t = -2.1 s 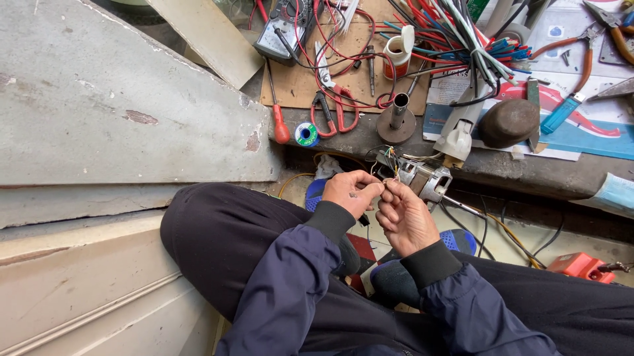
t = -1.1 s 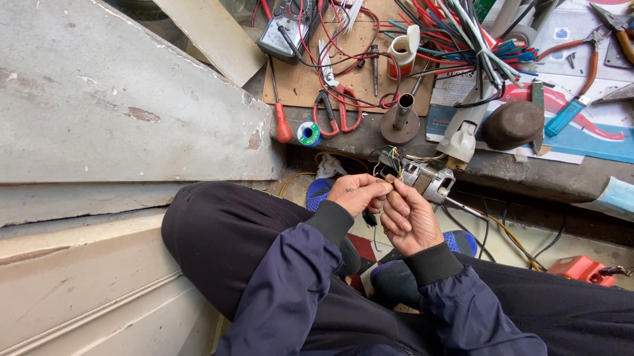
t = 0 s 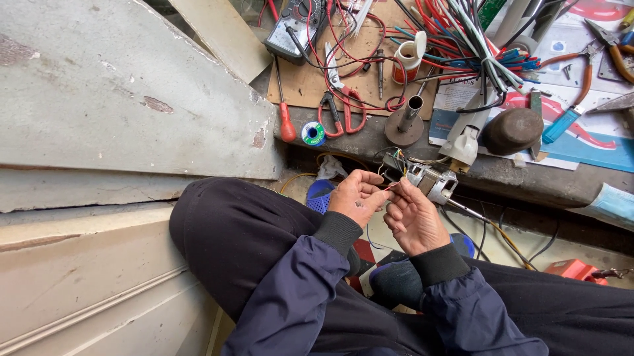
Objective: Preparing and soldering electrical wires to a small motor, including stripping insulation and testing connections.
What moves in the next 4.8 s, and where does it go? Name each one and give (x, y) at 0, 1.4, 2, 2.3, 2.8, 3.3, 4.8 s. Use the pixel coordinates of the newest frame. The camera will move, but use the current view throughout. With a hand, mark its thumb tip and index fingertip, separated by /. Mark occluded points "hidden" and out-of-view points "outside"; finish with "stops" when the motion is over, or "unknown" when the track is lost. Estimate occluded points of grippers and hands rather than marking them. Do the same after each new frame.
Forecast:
orange soldering gun: (575, 272) (575, 272) (575, 272) (575, 272) (575, 272) (567, 271) outside
thin red motor lead wire: (390, 187) (391, 183) (372, 182) (363, 182) (354, 169) (354, 172) hidden
left hand: (384, 195)/(379, 183) (384, 188)/(380, 187) (366, 206)/(362, 190) (357, 199)/(354, 200) (338, 179)/(341, 186) (336, 177)/(345, 184) unknown
right hand: (403, 179)/(395, 183) (414, 190)/(396, 189) outside outside outside/(612, 350) (541, 269)/(522, 280) outside

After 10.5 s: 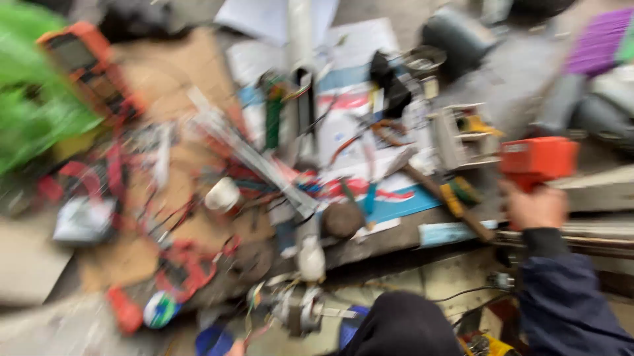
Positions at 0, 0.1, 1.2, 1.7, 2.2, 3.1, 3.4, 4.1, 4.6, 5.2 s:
orange soldering gun: (537, 163) (541, 171) (516, 328) outside (344, 352) stops
thin red motor lead wire: hidden (261, 332) (267, 303) (260, 314) stops
right hand: (509, 181)/(517, 191) (517, 181)/(522, 182) (452, 313)/(454, 269) outside outside outside stops

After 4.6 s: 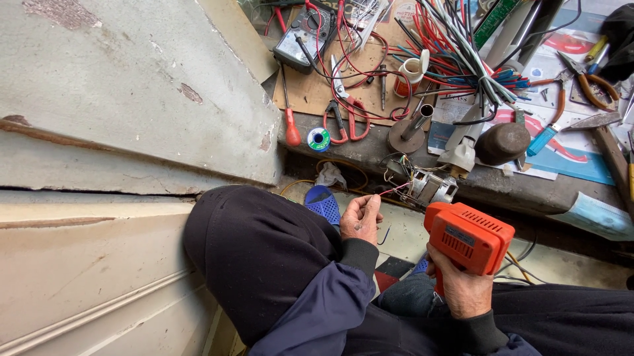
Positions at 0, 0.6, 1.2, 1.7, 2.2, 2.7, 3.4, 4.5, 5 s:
orange soldering gun: (470, 237) (470, 237) (469, 238) (478, 239) (479, 241) (483, 210) (584, 223) hidden hidden
thin red motor lead wire: (391, 190) (392, 190) (392, 190) (393, 189) (393, 188) (396, 191) (406, 191) (408, 178) (408, 178)
left hand: (376, 199)/(375, 201) (376, 199)/(376, 201) (376, 199)/(377, 201) (376, 200)/(377, 201) (375, 200)/(376, 202) (384, 204)/(384, 204) (381, 206)/(389, 195) (345, 181)/(348, 189) unknown
right hand: (433, 250)/(440, 236) (433, 249)/(441, 236) (433, 250)/(442, 236) (438, 250)/(449, 235) (439, 250)/(449, 236) (440, 226)/(450, 203) (517, 224)/(539, 201) unknown

